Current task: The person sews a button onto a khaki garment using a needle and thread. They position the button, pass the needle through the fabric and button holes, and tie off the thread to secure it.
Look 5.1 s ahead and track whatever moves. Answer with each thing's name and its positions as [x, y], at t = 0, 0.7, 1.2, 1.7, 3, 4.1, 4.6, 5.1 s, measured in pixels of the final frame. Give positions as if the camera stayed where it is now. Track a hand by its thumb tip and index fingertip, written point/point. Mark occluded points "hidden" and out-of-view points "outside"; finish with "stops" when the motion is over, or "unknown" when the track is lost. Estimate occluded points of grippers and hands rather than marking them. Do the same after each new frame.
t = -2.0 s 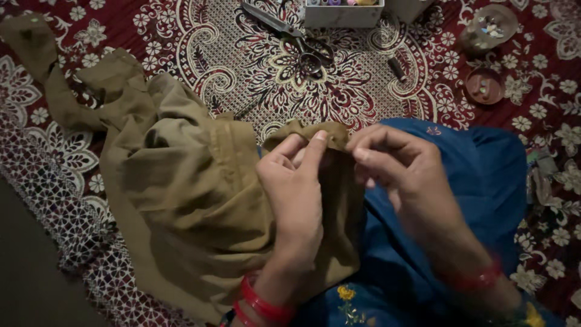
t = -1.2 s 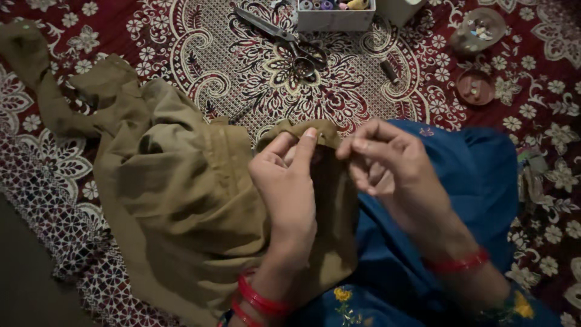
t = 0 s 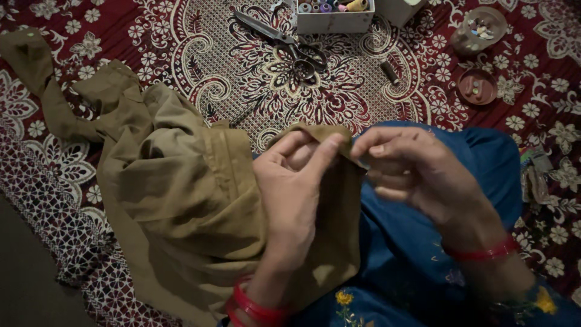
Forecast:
khaki shirt: [218, 203] [219, 203] [217, 205] [215, 202] [211, 197] [205, 175] [208, 185] [212, 183]
large metal scissors: [287, 42] [287, 42] [287, 42] [287, 42] [287, 42] [308, 80] [345, 111] [375, 165]
left hand: [332, 141]/[325, 148] [348, 152]/[347, 141] [344, 170]/[350, 158] [288, 129]/[288, 113] [290, 129]/[289, 134] [263, 114]/[261, 117] [254, 114]/[256, 120] [251, 112]/[253, 119]
right hand: [380, 150]/[363, 154] [363, 151]/[350, 132] [359, 159]/[356, 154] [358, 197]/[348, 176] [362, 83]/[369, 77] [311, 94]/[317, 102] [398, 110]/[381, 155] [413, 162]/[407, 189]

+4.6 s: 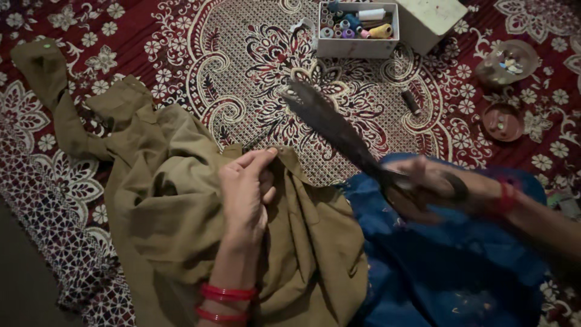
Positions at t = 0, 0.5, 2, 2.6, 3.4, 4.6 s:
khaki shirt: [220, 225] [223, 223] [227, 219] [227, 224] [227, 236] [232, 262]
large metal scissors: [372, 165] [395, 209] [389, 206] [341, 109] [346, 119] [346, 119]
left hand: [271, 151]/[273, 157] [268, 148]/[269, 157] [275, 145]/[275, 149] [295, 147]/[296, 155] [305, 156]/[293, 181] [379, 213]/[365, 196]
right hand: [428, 165]/[404, 202] [435, 205]/[427, 233] [423, 219]/[413, 225] [357, 126]/[364, 116] [347, 174]/[334, 178] [396, 200]/[375, 190]

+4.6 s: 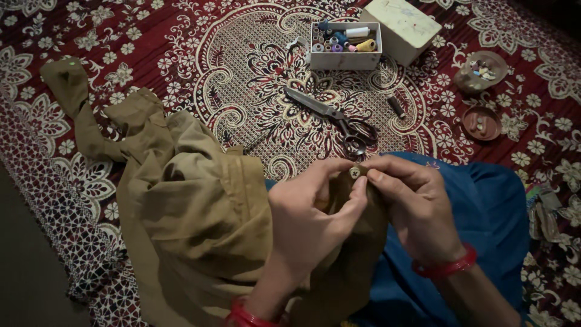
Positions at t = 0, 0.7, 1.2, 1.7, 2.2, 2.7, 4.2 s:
khaki shirt: [234, 227] [241, 225] [239, 228] [253, 222] [258, 221] [266, 221] [254, 188]
left hand: [360, 178]/[348, 164] [343, 169]/[339, 158] [335, 152]/[331, 172] [272, 113]/[261, 130] [273, 126]/[267, 131] [304, 133]/[298, 134] [299, 120]/[300, 120]
right hand: [378, 175]/[360, 168] [385, 173]/[368, 168] [376, 175]/[363, 176] [414, 167]/[410, 180] [427, 163]/[421, 171] [460, 168]/[452, 172] [446, 150]/[440, 155]

